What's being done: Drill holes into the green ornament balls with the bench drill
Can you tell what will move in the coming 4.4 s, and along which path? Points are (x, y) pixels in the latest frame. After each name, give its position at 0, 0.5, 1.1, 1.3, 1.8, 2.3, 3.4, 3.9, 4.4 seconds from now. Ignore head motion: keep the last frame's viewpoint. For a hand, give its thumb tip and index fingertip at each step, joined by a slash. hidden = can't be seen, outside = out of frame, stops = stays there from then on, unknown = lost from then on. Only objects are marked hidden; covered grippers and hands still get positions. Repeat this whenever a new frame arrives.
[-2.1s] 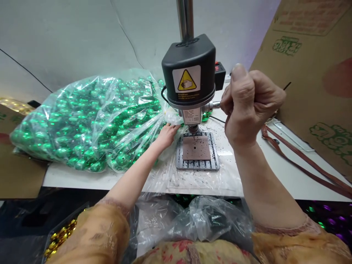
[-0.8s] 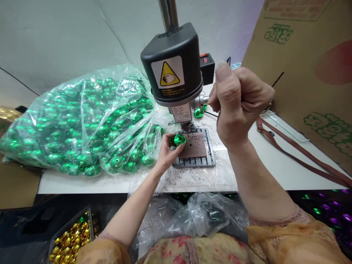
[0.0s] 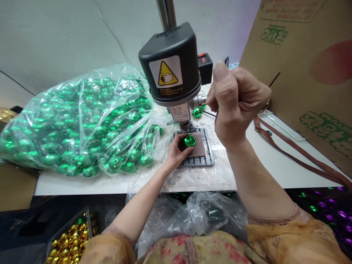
green ornament ball: (189, 141) (189, 141) (190, 141) (190, 141) (186, 176) hidden hidden hidden hidden
green ornament ball: hidden hidden hidden hidden hidden hidden (176, 139) (180, 138) (186, 139)
bench drill feed lever: (212, 98) (209, 107) (209, 110) (210, 110) (210, 97) (208, 97) (211, 97) stops
left hand: (193, 147)/(186, 135) (194, 147)/(187, 135) (194, 147)/(187, 136) (194, 147)/(187, 136) (193, 179)/(186, 168) (160, 134)/(167, 132) (173, 137)/(174, 131) (179, 138)/(175, 132) (188, 142)/(184, 133)
right hand: (218, 63)/(214, 107) (218, 91)/(219, 124) (213, 111)/(218, 133) (210, 118)/(216, 137) (213, 48)/(212, 96) (218, 50)/(214, 99) (217, 58)/(212, 103) (218, 59)/(212, 105) (219, 64)/(213, 107)

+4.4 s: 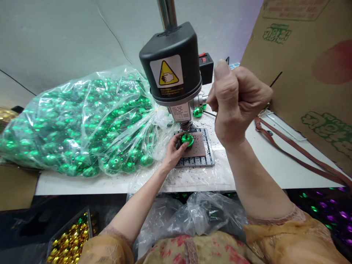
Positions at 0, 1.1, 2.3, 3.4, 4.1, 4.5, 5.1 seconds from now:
green ornament ball: (187, 139) (190, 141) (176, 201) hidden hidden hidden hidden
green ornament ball: hidden hidden hidden (180, 144) (185, 142) (190, 141) (190, 140)
bench drill feed lever: (212, 98) (211, 108) (212, 97) (214, 95) (217, 96) (216, 96) (212, 105)
left hand: (189, 142)/(184, 133) (193, 145)/(188, 134) (172, 155)/(174, 153) (185, 149)/(184, 139) (187, 144)/(184, 134) (194, 146)/(187, 135) (194, 145)/(188, 135)
right hand: (221, 64)/(214, 107) (216, 107)/(220, 133) (221, 57)/(214, 104) (220, 60)/(211, 104) (218, 62)/(216, 107) (221, 56)/(215, 106) (218, 99)/(219, 128)

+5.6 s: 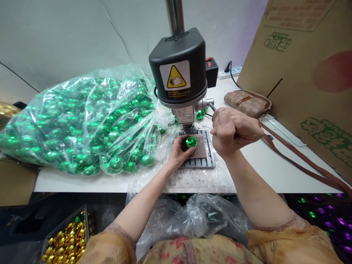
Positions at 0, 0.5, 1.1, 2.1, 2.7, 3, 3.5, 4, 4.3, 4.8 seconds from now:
green ornament ball: (191, 142) (192, 142) (191, 142) (192, 143) (180, 159) (179, 178) hidden hidden hidden hidden
bench drill feed lever: (216, 111) (218, 103) (216, 100) (214, 109) (214, 99) (215, 101) (217, 100) (217, 98) (217, 99) (222, 96)
left hand: (195, 146)/(189, 136) (195, 147)/(189, 136) (195, 147)/(189, 136) (196, 147)/(189, 136) (190, 161)/(178, 153) (190, 187)/(183, 172) (171, 172)/(178, 166) (169, 123)/(167, 120) (168, 130)/(167, 126) (177, 142)/(177, 134)
right hand: (220, 113)/(220, 136) (221, 90)/(218, 124) (222, 56)/(217, 100) (219, 96)/(221, 127) (219, 41)/(214, 85) (222, 43)/(216, 85) (228, 45)/(216, 90) (223, 47)/(214, 92) (226, 46)/(215, 92) (228, 45)/(215, 92)

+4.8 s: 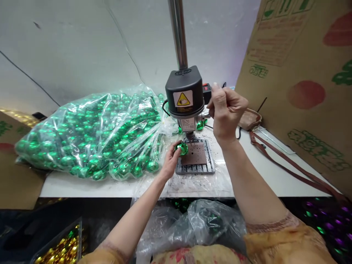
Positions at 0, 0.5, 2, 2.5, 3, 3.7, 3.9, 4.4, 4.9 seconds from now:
green ornament ball: (182, 149) (191, 148) (194, 150) (194, 149) (189, 207) hidden hidden hidden hidden
large clear bag of green balls: (96, 137) (96, 137) (96, 137) (96, 137) (96, 137) (103, 133) (104, 134) (103, 131) (107, 132)
bench drill feed lever: (214, 111) (215, 115) hidden (208, 120) (208, 116) stops
left hand: (182, 148)/(181, 141) (194, 151)/(189, 141) (197, 155)/(192, 144) (197, 155)/(192, 144) (200, 218)/(192, 199) (132, 162)/(117, 158) (144, 156)/(130, 149) (132, 151)/(125, 146) (140, 146)/(132, 140)

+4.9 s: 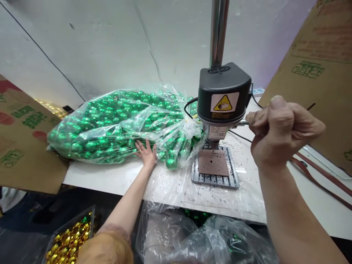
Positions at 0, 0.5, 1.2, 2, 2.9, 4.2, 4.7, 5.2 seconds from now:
large clear bag of green balls: (124, 128) (109, 130) (98, 134) (98, 136) (103, 137) (109, 134) (111, 134) (116, 131)
bench drill feed lever: (249, 123) (247, 125) (243, 127) (246, 127) (250, 125) stops
left hand: (154, 145)/(146, 138) (184, 149)/(190, 144) (178, 151)/(174, 145) (162, 159)/(161, 152) (166, 160)/(167, 155) (163, 140)/(166, 139) (163, 148)/(168, 146) (188, 167)/(189, 159)
right hand: (274, 101)/(259, 126) (274, 103)/(260, 129) (275, 104)/(269, 134) (276, 103)/(271, 134) (277, 102)/(262, 129) stops

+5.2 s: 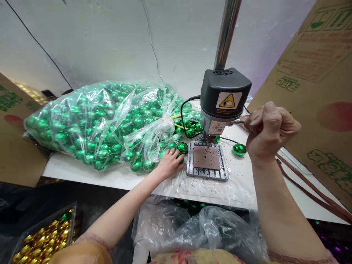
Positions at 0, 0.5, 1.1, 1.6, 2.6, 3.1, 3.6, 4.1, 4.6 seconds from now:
green ornament ball: (182, 149) (190, 150) (199, 148) (204, 148) (208, 153) (208, 152) (208, 152) (205, 210) hidden
clear plastic collection bag: (197, 228) (197, 228) (197, 228) (197, 228) (197, 228) (197, 228) (197, 228) (197, 228) (197, 237)
left hand: (183, 162)/(184, 155) (186, 143)/(188, 143) (202, 149)/(196, 143) (207, 152)/(201, 143) (212, 158)/(206, 146) (212, 158)/(206, 146) (213, 158)/(206, 146) (212, 223)/(209, 205) outside
right hand: (268, 106)/(254, 127) (268, 107)/(253, 126) (269, 106)/(254, 129) (268, 106)/(253, 128) (262, 116)/(253, 138) (257, 129)/(251, 145) (259, 119)/(253, 143) (283, 89)/(259, 118) (274, 95)/(259, 119)

